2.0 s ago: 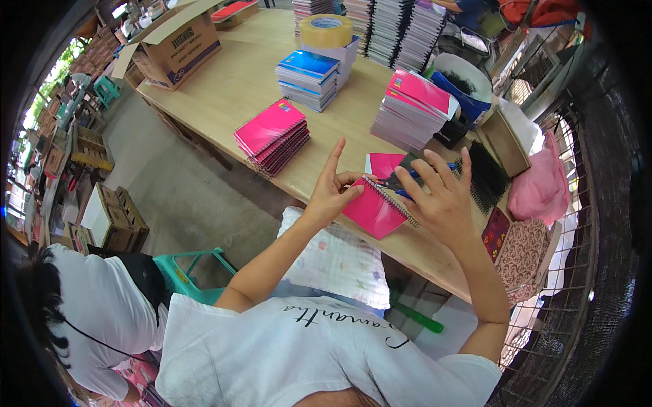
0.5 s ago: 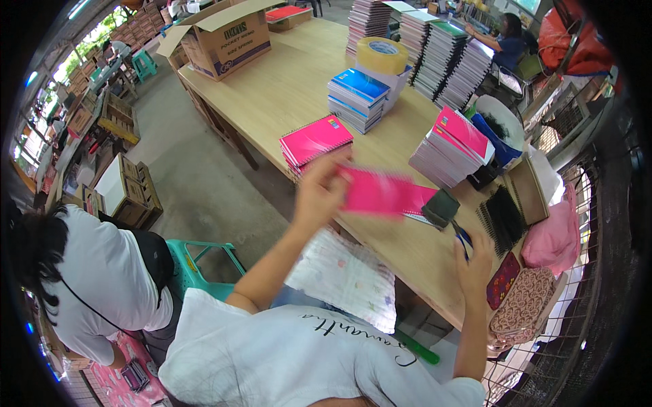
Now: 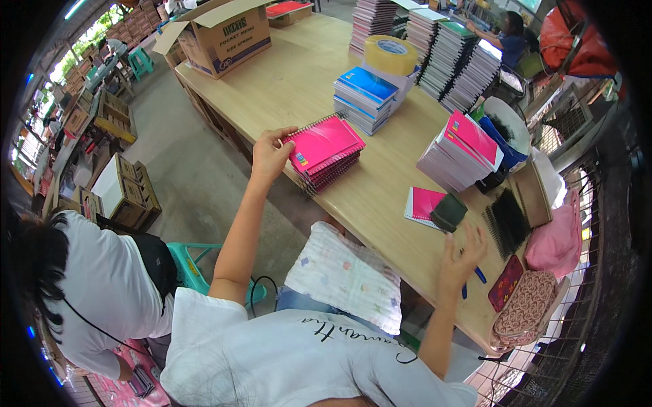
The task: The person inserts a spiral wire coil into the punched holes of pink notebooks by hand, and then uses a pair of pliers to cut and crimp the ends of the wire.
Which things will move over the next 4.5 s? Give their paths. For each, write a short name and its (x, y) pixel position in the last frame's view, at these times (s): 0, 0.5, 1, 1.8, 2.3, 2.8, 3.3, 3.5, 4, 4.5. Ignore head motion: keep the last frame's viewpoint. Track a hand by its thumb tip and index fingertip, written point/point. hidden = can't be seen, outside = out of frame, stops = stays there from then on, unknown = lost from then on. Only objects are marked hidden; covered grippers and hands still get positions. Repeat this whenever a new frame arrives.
dark green rubber pad: (448, 212) (448, 212) (451, 212) (478, 239) (499, 262) stops
pink notebook: (424, 206) (424, 206) (424, 206) (406, 217) (410, 215) (413, 220) (415, 227) stops
black spiral wire coil: hidden hidden hidden (492, 216) (494, 226) (445, 229) (455, 241) (453, 243) (450, 245) (440, 241)
left hand: (292, 145)/(293, 128) (296, 112)/(321, 119) (416, 224)/(433, 212) (413, 219)/(433, 225) (418, 207)/(435, 202) (405, 216)/(410, 195) (414, 220)/(407, 206) (412, 220)/(404, 207) (417, 228)/(402, 208) (419, 231)/(402, 209)
right hand: (448, 238)/(465, 223) (355, 127)/(379, 128) (433, 222)/(457, 201) (488, 220)/(494, 217) (480, 234)/(494, 217) (435, 222)/(443, 211) (449, 240)/(448, 230) (446, 244)/(445, 235) (442, 246)/(442, 239) (433, 244)/(435, 235)

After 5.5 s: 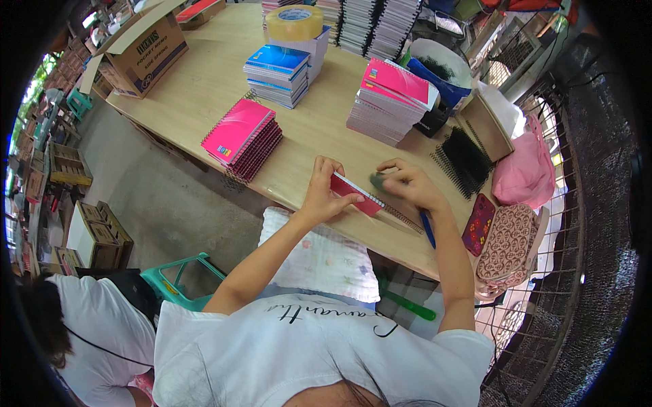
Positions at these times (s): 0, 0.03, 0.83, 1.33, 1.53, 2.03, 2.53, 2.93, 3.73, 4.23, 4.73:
blue-handled pliers: (427, 228) (427, 228) (427, 228) (427, 228) (422, 216) (367, 201) (350, 211) (435, 209) (450, 211) stops
dark green rubber pad: (382, 183) (391, 186) (373, 174) (371, 170) (362, 174) (362, 174) (362, 174) (362, 174) (367, 177) (393, 186) (387, 185)
pink notebook: (357, 195) (357, 196) (358, 197) (358, 198) (353, 194) (353, 212) (350, 212) (235, 131) stops
pink notebook: (397, 82) (397, 82) (397, 82) (397, 82) (397, 82) (397, 82) (397, 82) (397, 82) (397, 82) (399, 87) (397, 102)
stack of unbound pink notebooks: (388, 106) (388, 106) (388, 106) (388, 106) (388, 106) (388, 106) (388, 106) (388, 106) (388, 106) (391, 107) (392, 122)
black spiral wire coil: (395, 214) (394, 213) (376, 200) (372, 193) (367, 183) (370, 203) (369, 204) (251, 109) (234, 115) (224, 118) (224, 118)
left hand: (364, 201)/(340, 175) (364, 201)/(340, 175) (338, 182)/(335, 170) (340, 182)/(334, 158) (336, 180)/(325, 147) (345, 189)/(331, 141) (341, 187)/(328, 144) (217, 92)/(229, 85) (303, 107)/(314, 91) (342, 90)/(363, 102) (370, 72)/(360, 75)
right hand: (386, 189)/(382, 188) (395, 186)/(384, 189) (376, 175)/(368, 174) (383, 183)/(388, 160) (423, 224)/(439, 208) (384, 197)/(374, 166) (379, 196)/(374, 177) (437, 210)/(443, 197) (360, 210)/(368, 173) (443, 122)/(406, 115) (374, 186)/(399, 165)

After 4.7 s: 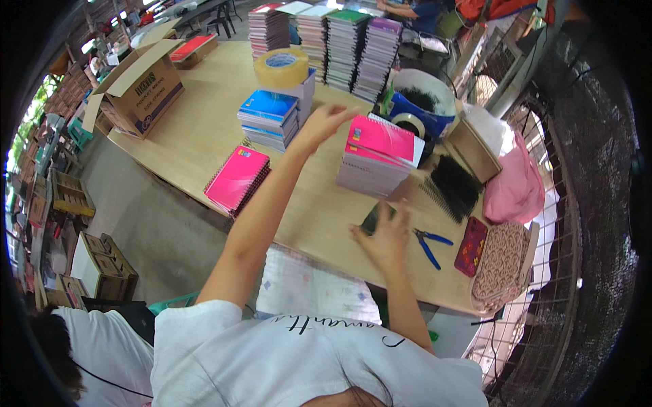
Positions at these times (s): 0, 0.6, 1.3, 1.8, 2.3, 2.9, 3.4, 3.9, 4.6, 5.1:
dark green rubber pad: (377, 219) (419, 239) (419, 239) (419, 239) (419, 239) (419, 239) (424, 218) (373, 232) (378, 220) (373, 225)
pink notebook: (382, 137) (375, 143) (349, 215) (350, 216) (350, 217) (350, 217) (333, 222) (354, 229) (368, 236) (357, 234)
black spiral wire coil: hidden (435, 196) (391, 204) (392, 218) (388, 221) (375, 223) (385, 242) (389, 250) (381, 235) (370, 222)
left hand: (353, 112)/(345, 114) (343, 141)/(357, 112) (339, 213)/(339, 203) (343, 212)/(338, 202) (344, 212)/(337, 204) (343, 213)/(337, 205) (338, 224)/(320, 207) (359, 232)/(342, 212) (349, 222)/(344, 205) (340, 221)/(332, 191)
right hand: (366, 220)/(389, 198) (431, 199)/(439, 191) (383, 214)/(381, 202) (386, 220)/(385, 213) (386, 225)/(385, 219) (373, 226)/(375, 213) (418, 235)/(413, 214) (385, 225)/(373, 217) (378, 218)/(374, 216) (424, 243)/(438, 223)

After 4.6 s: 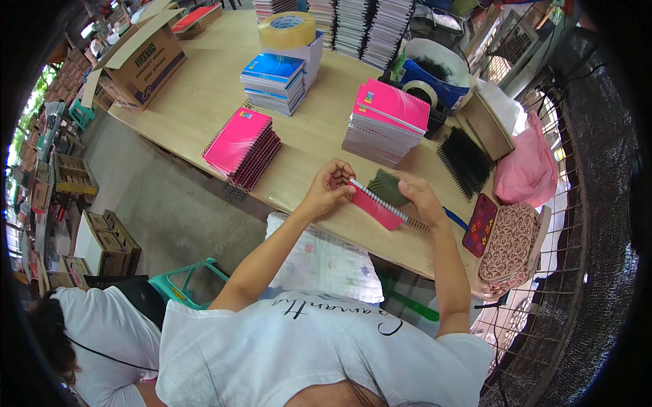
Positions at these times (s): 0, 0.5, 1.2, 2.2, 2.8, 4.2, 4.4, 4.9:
blue-handled pliers: (454, 218) (439, 215) (356, 163) (438, 221) (443, 228) stops
pink notebook: (375, 207) (364, 203) (358, 210) (242, 136) (237, 135) stops
pink notebook: (394, 104) (394, 104) (394, 104) (394, 104) (394, 104) (352, 198) stops
black spiral wire coil: (389, 207) (378, 192) (373, 201) (224, 125) stops
black spiral wire coil: hidden hidden hidden hidden (447, 167) (411, 201) (407, 196) (399, 195)
left hand: (356, 190)/(352, 172) (347, 188)/(339, 157) (342, 186)/(319, 139) (214, 145)/(205, 136) (350, 109)/(333, 79) (349, 194)/(339, 183) stops
right hand: (387, 187)/(383, 185) (432, 218)/(448, 199) (377, 185)/(371, 165) (435, 223)/(454, 208) (439, 176)/(451, 167) (404, 200)/(401, 191) (393, 197)/(393, 189) (389, 200)/(390, 192)

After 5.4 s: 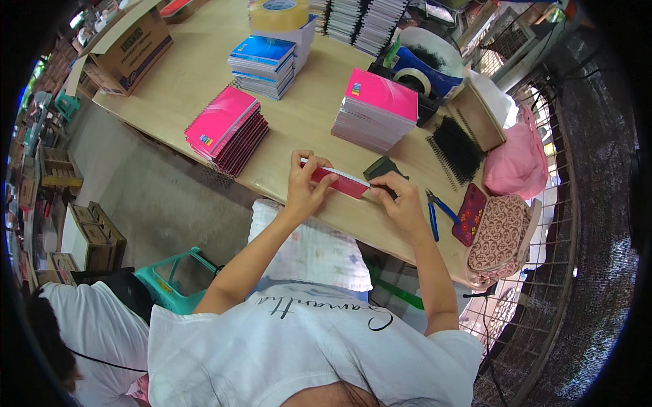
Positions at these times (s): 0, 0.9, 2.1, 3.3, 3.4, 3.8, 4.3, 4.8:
blue-handled pliers: (437, 210) (437, 210) (437, 210) (437, 210) (437, 210) (437, 210) (427, 193) (373, 182)
dark green rubber pad: (383, 172) (391, 174) (395, 199) (361, 172) (359, 166) (356, 167) (364, 180) (364, 180)
pink notebook: (339, 181) (338, 183) (348, 192) (358, 193) (358, 193) (361, 193) (349, 194) (349, 204)
black spiral wire coil: (380, 187) (380, 191) (395, 225) (370, 196) (371, 193) (373, 190) (368, 187) (369, 198)
left hand: (335, 177)/(326, 167) (348, 190)/(325, 167) (359, 200)/(339, 174) (340, 176)/(336, 163) (341, 176)/(336, 162) (342, 178)/(337, 157) (342, 172)/(336, 137) (343, 178)/(338, 138)
right hand: (372, 193)/(372, 184) (404, 199)/(391, 182) (403, 199)/(382, 184) (377, 171)/(363, 172) (372, 170)/(361, 167) (377, 169)/(371, 160) (419, 197)/(430, 177) (382, 182)/(380, 159)

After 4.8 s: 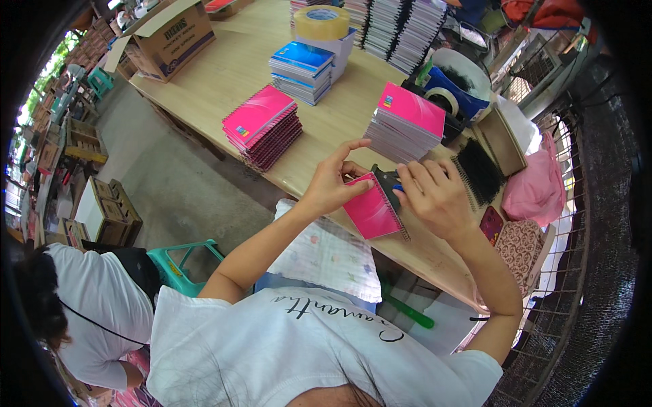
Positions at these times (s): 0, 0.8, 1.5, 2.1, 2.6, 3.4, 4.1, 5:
blue-handled pliers: (397, 186) (443, 205) stops
dark green rubber pad: (388, 183) (388, 183) (388, 183) (388, 183) (388, 183) (388, 183) (391, 202) (407, 195)
pink notebook: (372, 208) (260, 123) (260, 113) stops
pink notebook: (413, 110) (413, 110) (406, 102) (350, 182) (352, 184) (351, 184) (357, 194) (376, 203)
black spiral wire coil: (391, 206) (333, 163) (272, 123) stops
black spiral wire coil: hidden hidden hidden (463, 175) (404, 189) (388, 194) (396, 231) (390, 213)
left hand: (369, 184)/(368, 147) (295, 100)/(299, 102) (393, 80)/(383, 75) (336, 174)/(337, 165) (347, 180)/(339, 170) (346, 180)/(339, 171) (361, 200)/(348, 172) (366, 193)/(362, 173)
right hand: (405, 192)/(406, 170) (389, 212)/(405, 190) (453, 172)/(462, 168) (471, 178)/(472, 170) (397, 190)/(395, 184) (378, 195)/(382, 192) (402, 202)/(392, 189) (401, 192)/(394, 194)

